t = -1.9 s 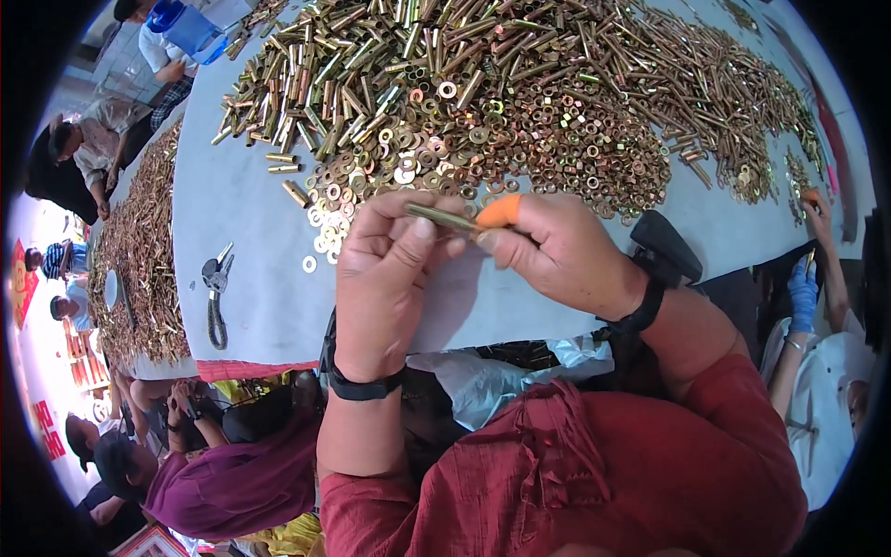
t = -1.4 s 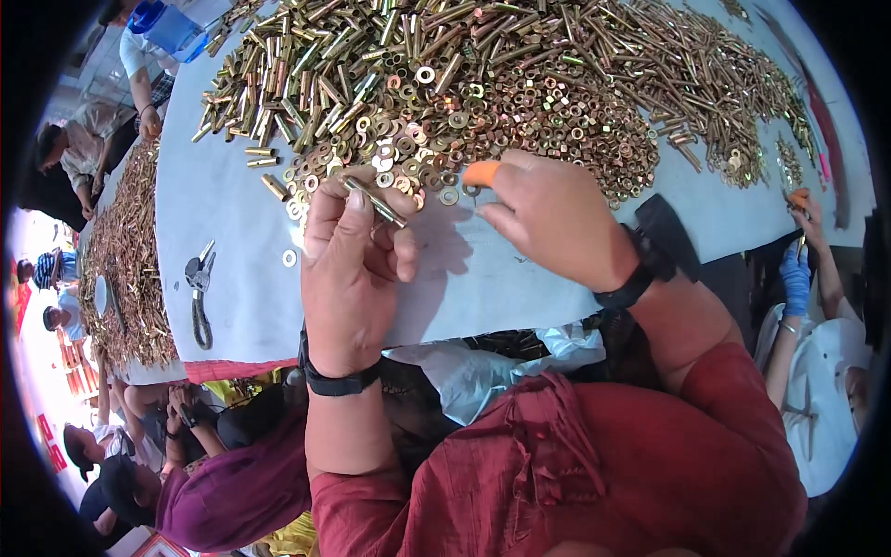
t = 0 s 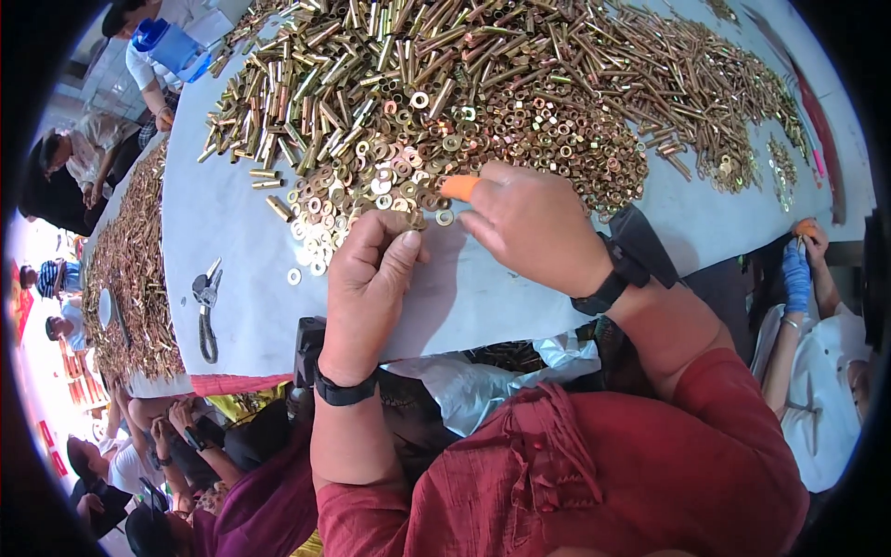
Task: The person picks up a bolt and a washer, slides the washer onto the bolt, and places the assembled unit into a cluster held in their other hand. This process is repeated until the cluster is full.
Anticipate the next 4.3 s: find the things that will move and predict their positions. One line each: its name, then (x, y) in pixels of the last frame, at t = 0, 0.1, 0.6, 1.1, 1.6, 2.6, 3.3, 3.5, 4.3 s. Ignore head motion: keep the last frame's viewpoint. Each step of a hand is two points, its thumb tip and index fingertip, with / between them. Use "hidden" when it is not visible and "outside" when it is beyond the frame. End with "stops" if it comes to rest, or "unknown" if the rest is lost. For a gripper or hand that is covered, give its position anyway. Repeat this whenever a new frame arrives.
brass bolt: (414, 223) (410, 224) (395, 229) (432, 223) (453, 297) (486, 416) (512, 440) (526, 451) hidden
brass sleeve tube: (406, 223) (404, 224) (390, 227) (427, 221) hidden hidden hidden hidden hidden
left hand: (415, 233)/(417, 239) (411, 235)/(415, 244) (405, 237)/(408, 241) (447, 234)/(444, 241) (468, 236)/(473, 224) (497, 421)/(487, 416) (508, 454)/(500, 450) (507, 463)/(504, 458) (498, 467)/(492, 468)
right hand: (473, 218)/(466, 193) (463, 218)/(467, 205) (446, 230)/(453, 221) (471, 221)/(472, 209) (486, 229)/(476, 211) (510, 414)/(510, 404) (527, 434)/(533, 426) (532, 453)/(539, 444) (503, 468)/(519, 442)

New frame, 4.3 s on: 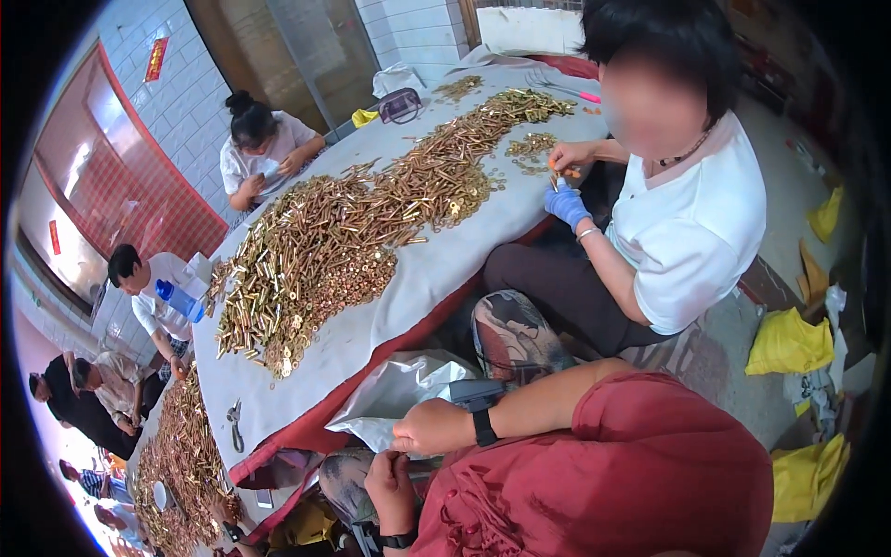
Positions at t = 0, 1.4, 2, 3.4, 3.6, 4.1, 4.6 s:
left hand: (402, 457)/(397, 457) (394, 443)/(402, 443) (363, 415)/(368, 420) (344, 388)/(342, 381) (261, 376)/(255, 376) (284, 325)/(262, 323) (251, 339)/(248, 342)
right hand: (396, 449)/(407, 435) (395, 435)/(391, 422) (392, 427)/(364, 403) (359, 304)/(351, 299) (352, 319)/(346, 316) stops

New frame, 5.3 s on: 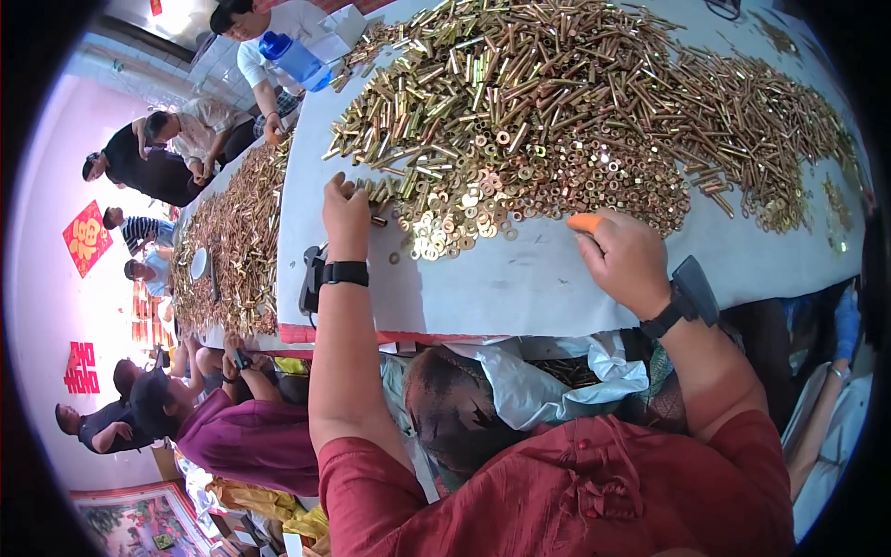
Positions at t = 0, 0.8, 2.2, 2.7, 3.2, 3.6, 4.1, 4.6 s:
bundle of brass sleeves: (373, 194) hidden (368, 193) (364, 199) (365, 194) (393, 180) (367, 196) (396, 207)
left hand: (369, 182)/(349, 170) (389, 150)/(375, 134) (382, 199)/(358, 172) (383, 194)/(343, 168) (377, 193)/(359, 171) (405, 182)/(386, 170) (367, 172)/(361, 174) (406, 215)/(388, 204)

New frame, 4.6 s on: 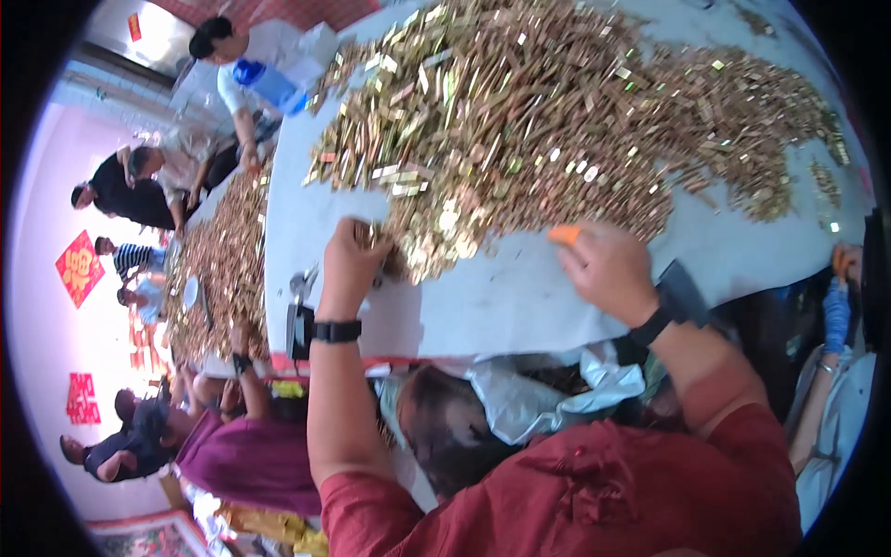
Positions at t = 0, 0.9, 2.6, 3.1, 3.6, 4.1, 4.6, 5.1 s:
bundle of brass sleeves: (373, 237) (503, 287) (503, 242) (508, 256) (505, 253) hidden hidden hidden
left hand: (383, 244)/(365, 234) (508, 241)/(503, 215) (498, 218)/(491, 182) (521, 242)/(505, 186) (529, 252)/(493, 186) (530, 253)/(472, 190) (531, 256)/(478, 187) (505, 258)/(499, 229)
right hand: (561, 254)/(557, 242) (512, 291)/(477, 227) (511, 274)/(500, 201) (514, 286)/(491, 218) (514, 279)/(489, 221) (507, 283)/(489, 237) (502, 279)/(484, 241) (504, 265)/(483, 237)

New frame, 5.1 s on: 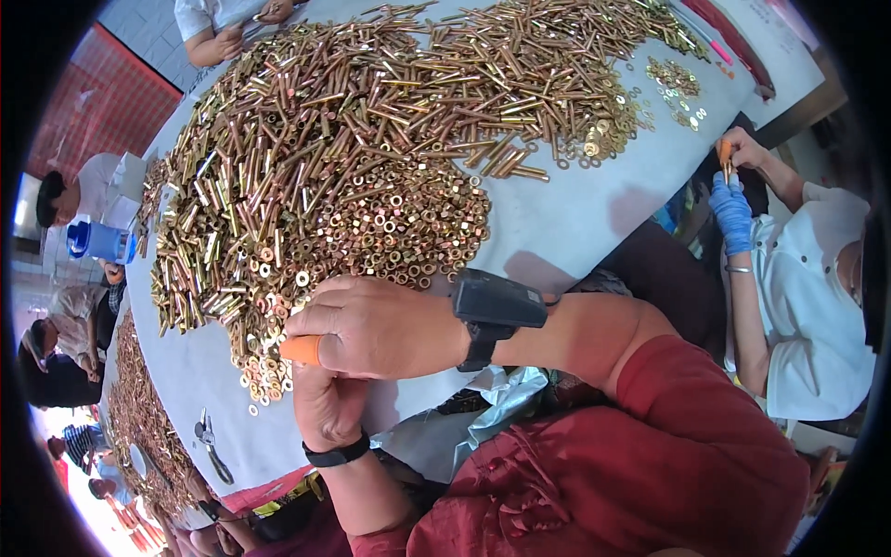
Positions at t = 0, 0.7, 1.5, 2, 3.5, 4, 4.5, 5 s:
bundle of brass sleeves: hidden (294, 362) (284, 361) (301, 366) (267, 380) (323, 361) (299, 368) (287, 375)
brass bolt: hidden hidden (319, 335) (323, 337) (292, 359) (336, 336) (316, 341) (304, 346)
brass washer: hidden hidden hidden hidden hidden (330, 333) (314, 335) (303, 343)
left hand: (334, 349)/(322, 314) (330, 347)/(305, 338) (304, 353)/(292, 336) (329, 352)/(310, 340) (286, 366)/(272, 355) (348, 355)/(330, 345) (329, 356)/(315, 346) (315, 361)/(299, 356)
right hand: (331, 362)/(298, 347) (366, 230)/(356, 206) (343, 338)/(329, 321) (348, 333)/(335, 318) (344, 347)/(338, 332) (332, 322)/(324, 319) (328, 330)/(318, 312) (363, 324)/(349, 305)

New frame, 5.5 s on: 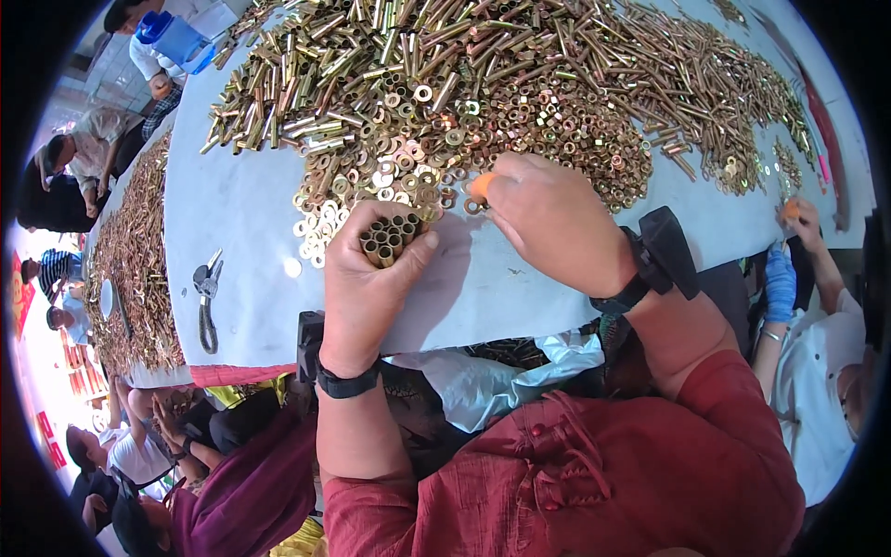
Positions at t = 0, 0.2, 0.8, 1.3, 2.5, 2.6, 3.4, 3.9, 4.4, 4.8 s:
bundle of brass sleeves: (390, 238) (413, 241) (431, 251) (419, 240) (430, 247) (428, 240) (388, 232) (383, 231) (372, 224) (386, 226)
brass bolt: (430, 216) (444, 217) (449, 217) (454, 216) hidden hidden hidden hidden hidden hidden
brass bolt: hidden hidden hidden hidden hidden (580, 84) (467, 203) (468, 201) (449, 230) hidden
left hand: (432, 238)/(413, 224) (441, 244)/(424, 225) (457, 253)/(442, 234) (454, 246)/(438, 228) (477, 258)/(457, 247) (471, 245)/(451, 234) (431, 229)/(420, 209) (407, 234)/(417, 199) (393, 214)/(389, 189) (419, 216)/(419, 211)
right hand: (495, 211)/(486, 189) (488, 220)/(477, 196) (471, 231)/(487, 213) (462, 215)/(468, 206) (581, 92)/(590, 70) (577, 92)/(584, 74) (489, 214)/(479, 188) (490, 211)/(480, 183) (474, 238)/(462, 210) (457, 239)/(442, 179)

